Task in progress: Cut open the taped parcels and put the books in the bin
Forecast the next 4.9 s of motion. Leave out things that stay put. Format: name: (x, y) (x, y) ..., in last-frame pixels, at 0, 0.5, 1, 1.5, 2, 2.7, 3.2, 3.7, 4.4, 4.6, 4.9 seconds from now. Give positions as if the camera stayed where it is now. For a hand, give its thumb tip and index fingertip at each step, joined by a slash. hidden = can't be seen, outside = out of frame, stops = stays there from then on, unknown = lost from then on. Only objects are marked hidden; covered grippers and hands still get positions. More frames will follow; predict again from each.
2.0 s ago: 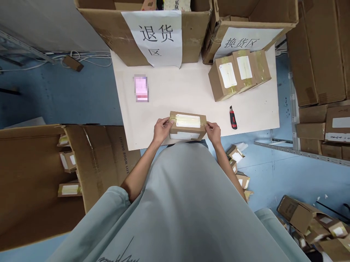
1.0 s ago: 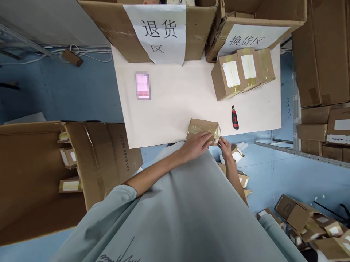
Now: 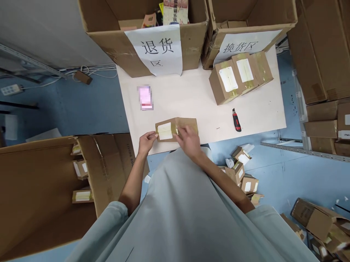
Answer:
long taped cardboard parcel: (176, 130) (177, 128) (195, 128) (198, 123) (199, 122) (199, 122) (196, 123) (194, 125) (193, 127) stops
red and black utility knife: (236, 121) (236, 121) (236, 121) (236, 121) (236, 121) (236, 121) (232, 116) (213, 117) (190, 127) stops
taped parcel with wide white label: (225, 82) (225, 82) (225, 82) (225, 82) (225, 79) (211, 77) stops
taped parcel with narrow white label: (245, 72) (245, 72) (245, 72) (245, 72) (244, 70) (232, 70) stops
plain taped cardboard parcel: (262, 68) (262, 68) (262, 68) (262, 68) (259, 67) (250, 68) stops
left hand: (159, 133)/(157, 133) (167, 134)/(162, 134) (180, 132)/(181, 130) (199, 113)/(191, 106) (224, 90)/(217, 86) (206, 93)/(198, 88) (182, 122)/(174, 118) (182, 129)/(182, 122) (183, 133)/(183, 124) stops
right hand: (175, 133)/(174, 127) (182, 128)/(180, 123) (212, 123)/(210, 123) (233, 112)/(230, 111) (262, 79)/(262, 77) (237, 104)/(245, 97) (232, 122)/(232, 117) (211, 118)/(210, 117) (189, 129)/(191, 125) (190, 129)/(190, 126) (195, 130)/(191, 128)

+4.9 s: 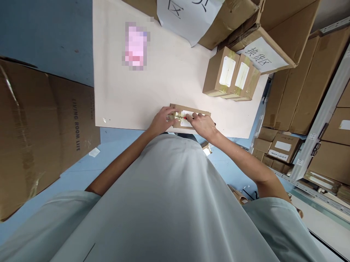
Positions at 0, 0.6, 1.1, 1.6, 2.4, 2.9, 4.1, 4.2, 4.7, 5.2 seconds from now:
long taped cardboard parcel: (189, 118) (193, 118) (197, 119) (197, 118) (200, 120) (193, 117) (195, 119) stops
red and black utility knife: (189, 118) (212, 123) (216, 124) (211, 123) (216, 120) hidden (188, 126) (187, 126) (186, 126) (185, 128)
left hand: (177, 120)/(178, 112) (181, 119)/(179, 111) (186, 119)/(180, 112) (186, 117)/(179, 111) (196, 120)/(190, 108) (179, 113)/(173, 99) (190, 112)/(188, 109) (190, 112)/(188, 109) (189, 111)/(188, 109) (185, 112)/(188, 110)
right hand: (194, 121)/(188, 116) (216, 125)/(209, 122) (224, 127)/(215, 124) (211, 123)/(206, 123) (215, 120)/(210, 120) unknown

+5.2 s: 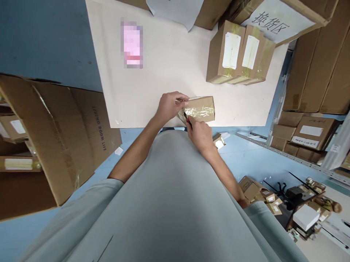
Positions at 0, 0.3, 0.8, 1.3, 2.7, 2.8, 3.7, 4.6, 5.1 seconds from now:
red and black utility knife: (188, 121) (191, 126) (191, 129) (195, 131) (223, 119) (221, 118) (214, 121) (218, 125) (212, 112)
left hand: (187, 104)/(189, 102) (187, 106)/(190, 103) (187, 105)/(189, 103) (190, 105)/(190, 104) (215, 109)/(216, 110) (215, 110)/(216, 113) (213, 111)/(214, 114) (211, 112)/(213, 111) (188, 114)/(189, 106)
right hand: (189, 125)/(189, 123) (191, 128)/(192, 127) (190, 130)/(190, 128) (195, 133)/(193, 129) (222, 121)/(222, 113) (221, 119)/(221, 112) (216, 123)/(216, 119) (219, 126)/(217, 120) (209, 104)/(208, 108)

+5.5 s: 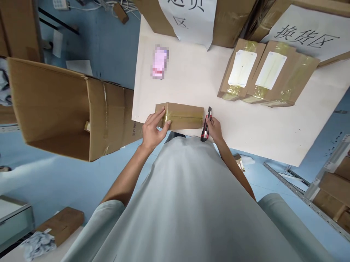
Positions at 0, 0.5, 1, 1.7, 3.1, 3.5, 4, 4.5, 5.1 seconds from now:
long taped cardboard parcel: (180, 116) (211, 119) (210, 120) (209, 120) (204, 123) (197, 119) (202, 123) stops
red and black utility knife: (207, 125) (233, 122) (182, 119) (168, 121) (229, 138) (219, 136) (204, 131) (180, 146) (167, 136)
left hand: (170, 120)/(168, 110) (192, 119)/(192, 111) (193, 119)/(195, 114) (193, 120)/(195, 115) (186, 120)/(185, 114) (178, 119)/(181, 109) (187, 128)/(190, 121) (195, 117)/(194, 112) (193, 117)/(193, 113)
right hand: (206, 115)/(206, 121) (234, 126)/(233, 126) (207, 123)/(205, 118) (202, 123)/(200, 118) (229, 124)/(227, 130) (222, 122)/(220, 124) (215, 118)/(216, 120) (204, 134)/(203, 130) (192, 134)/(194, 129)

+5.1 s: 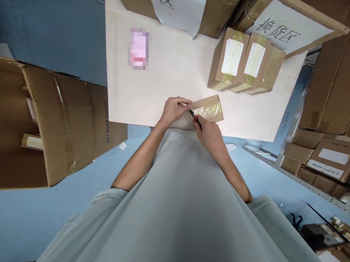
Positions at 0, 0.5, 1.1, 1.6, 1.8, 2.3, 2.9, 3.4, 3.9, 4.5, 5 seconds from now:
long taped cardboard parcel: (205, 111) (205, 116) (209, 112) (207, 113) (206, 113) (206, 114) (198, 115) (182, 115) (194, 110) (195, 117) (197, 113)
red and black utility knife: (196, 120) (200, 131) (233, 121) (232, 114) (231, 115) (229, 121) (239, 116) (234, 122) stops
left hand: (193, 107)/(192, 104) (193, 110)/(193, 107) (212, 113)/(214, 107) (218, 116)/(219, 111) (217, 116)/(219, 111) (217, 117)/(219, 113) (204, 120)/(209, 110) (161, 120)/(163, 110) (174, 108)/(174, 105) (181, 124)/(176, 109) (191, 122)/(191, 119)
right hand: (197, 124)/(195, 120) (201, 135)/(198, 133) (228, 123)/(224, 117) (228, 116)/(226, 113) (228, 117)/(225, 112) (228, 126)/(226, 121) (234, 118)/(236, 113) (207, 116)/(203, 118) (213, 118)/(210, 117) (215, 105)/(211, 107) (209, 106)/(207, 106)

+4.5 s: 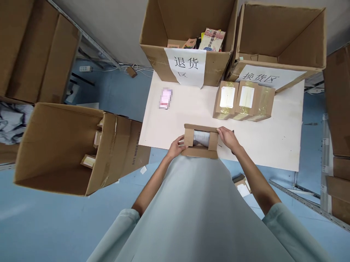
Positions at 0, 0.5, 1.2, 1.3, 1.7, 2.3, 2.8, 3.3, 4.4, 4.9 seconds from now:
long taped cardboard parcel: (201, 140) (202, 137) (201, 139) (202, 140) (201, 140) (203, 135) (211, 147) (211, 147) (211, 147) hidden
white printed paper sheet: (201, 138) (201, 138) (201, 138) (201, 138) (206, 141) (205, 121) (211, 115) (184, 124) (220, 150) hidden
blue paperback book: hidden hidden hidden hidden hidden (217, 114) (213, 96) (209, 110) (240, 121) (232, 115)
left hand: (189, 146)/(186, 134) (197, 144)/(197, 142) (189, 142)/(189, 136) (195, 139)/(196, 134) (200, 136)/(200, 136) (197, 117)/(194, 118) (192, 105)/(192, 107) (186, 110)/(187, 105) (216, 115)/(216, 110) (203, 114)/(202, 122)
right hand: (217, 130)/(215, 132) (212, 131)/(211, 131) (214, 151)/(219, 144) (214, 152)/(218, 144) (213, 153)/(216, 143) (224, 137)/(221, 137) (237, 122)/(237, 116) (222, 124)/(217, 121) (252, 129)/(249, 128) (239, 133)/(233, 129)

